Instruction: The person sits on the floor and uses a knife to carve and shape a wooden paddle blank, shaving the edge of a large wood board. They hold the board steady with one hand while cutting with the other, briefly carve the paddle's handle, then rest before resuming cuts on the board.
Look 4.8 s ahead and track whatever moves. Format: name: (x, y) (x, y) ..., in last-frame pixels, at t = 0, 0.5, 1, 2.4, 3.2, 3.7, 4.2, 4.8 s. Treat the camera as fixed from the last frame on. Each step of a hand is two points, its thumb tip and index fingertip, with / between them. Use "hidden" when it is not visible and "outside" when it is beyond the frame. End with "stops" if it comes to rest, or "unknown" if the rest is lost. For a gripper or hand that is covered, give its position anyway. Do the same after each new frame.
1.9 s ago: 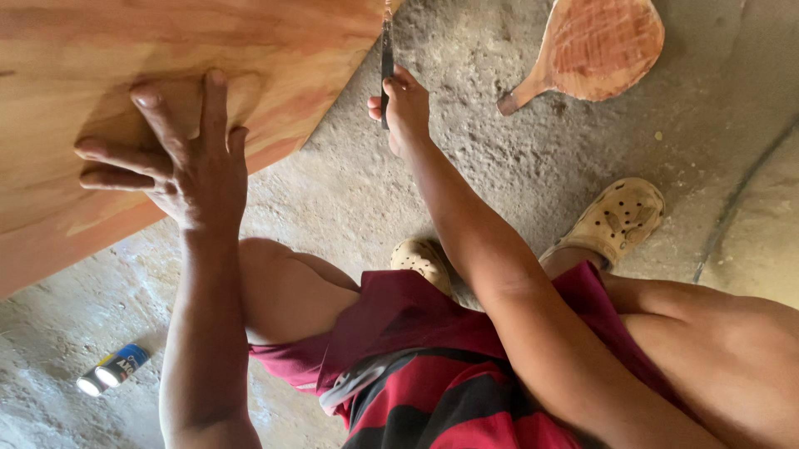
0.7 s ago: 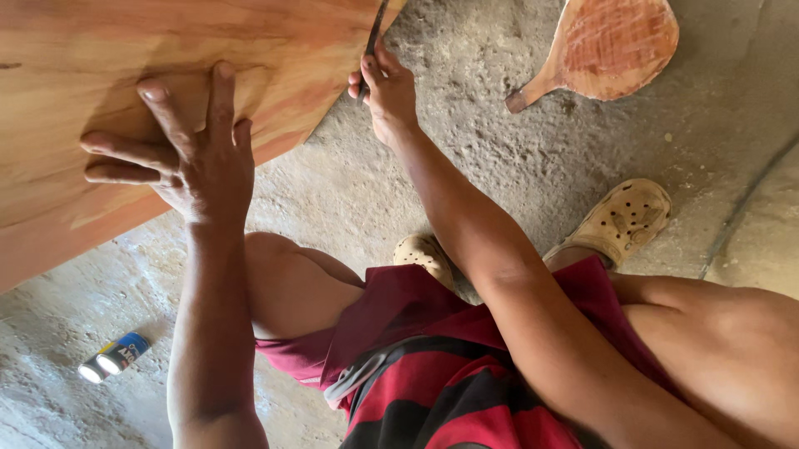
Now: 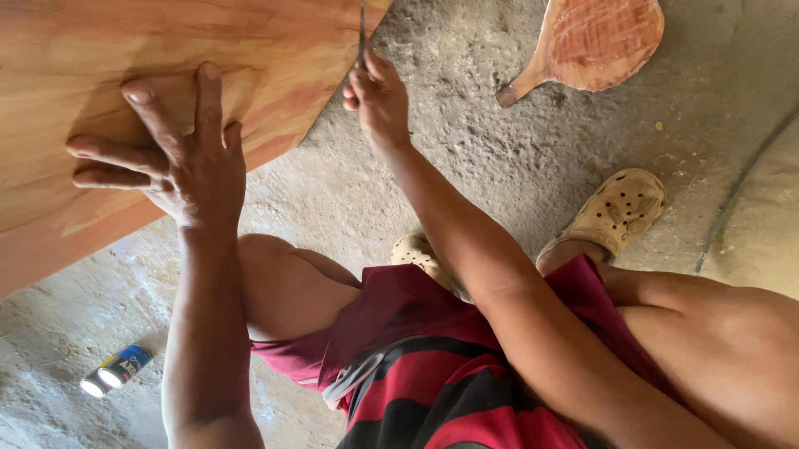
black-handled knife: (362, 35) (370, 45) (366, 39) (343, 28) (346, 38) (376, 51) (337, 51) (362, 48)
right hand: (355, 63)/(350, 56) (366, 56)/(364, 37) (365, 53)/(358, 34) (327, 48)/(336, 12) (335, 65)/(347, 21) (373, 80)/(382, 39) (332, 76)/(334, 36) (340, 72)/(337, 59)

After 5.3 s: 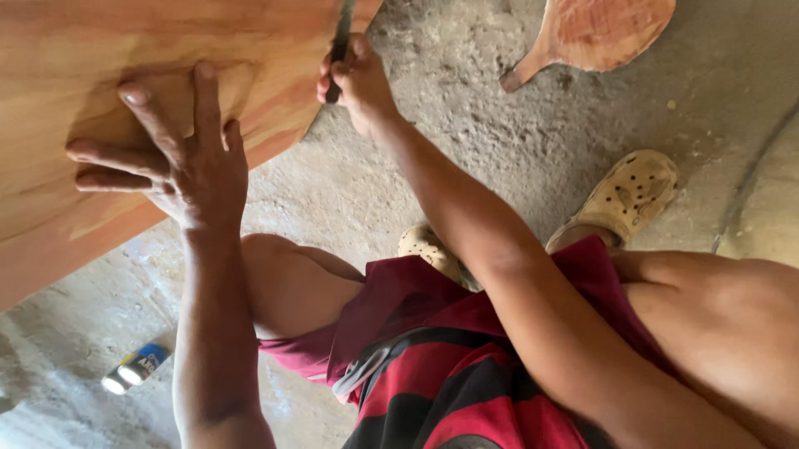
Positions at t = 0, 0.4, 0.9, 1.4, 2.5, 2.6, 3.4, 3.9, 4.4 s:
black-handled knife: (341, 37) (351, 34) (351, 39) (350, 37) (357, 38) (358, 29) (367, 41) (357, 44) (364, 40)
right hand: (336, 62)/(335, 52) (343, 60)/(338, 50) (341, 68)/(339, 57) (331, 59)/(328, 50) (346, 59)/(346, 50) (347, 57)/(347, 44) (360, 65)/(355, 55) stops

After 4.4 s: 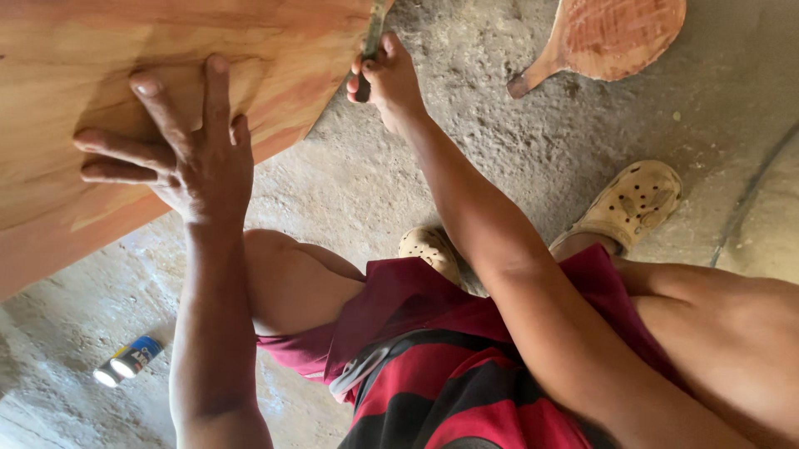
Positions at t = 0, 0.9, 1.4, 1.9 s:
black-handled knife: (372, 40) (369, 41) outside outside
left hand: (218, 128)/(212, 85) (226, 127)/(224, 82) (265, 127)/(268, 82) (527, 84)/(514, 68)

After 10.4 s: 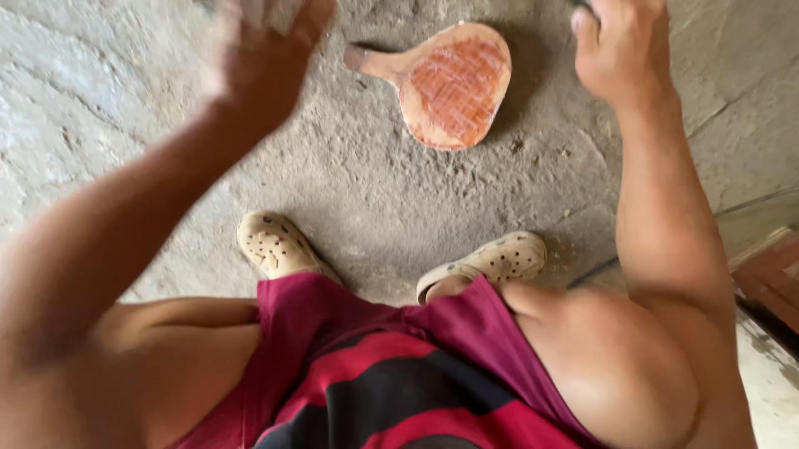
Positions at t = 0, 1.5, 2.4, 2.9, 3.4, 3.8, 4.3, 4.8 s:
black-handled knife: (579, 5) (492, 107) (526, 128) (489, 72) (523, 116) (501, 116) (473, 133) (527, 72)
round wooden paddle: (446, 84) (432, 46) (415, 43) (406, 46) (413, 49) (413, 49) (421, 45) (446, 106)
left hand: (314, 66)/(350, 19) (371, 99)/(365, 72) (348, 80)/(349, 63) (332, 71)/(337, 54) (326, 48)/(335, 35) (320, 53)/(332, 28) (329, 55)/(339, 24) (366, 83)/(394, 67)
right hand: (592, 31)/(592, 32) (504, 125)/(504, 107) (512, 134)/(495, 117) (504, 90)/(497, 101) (538, 133)/(533, 120) (517, 132)/(512, 110) (485, 152)/(481, 133) (546, 94)/(540, 72)

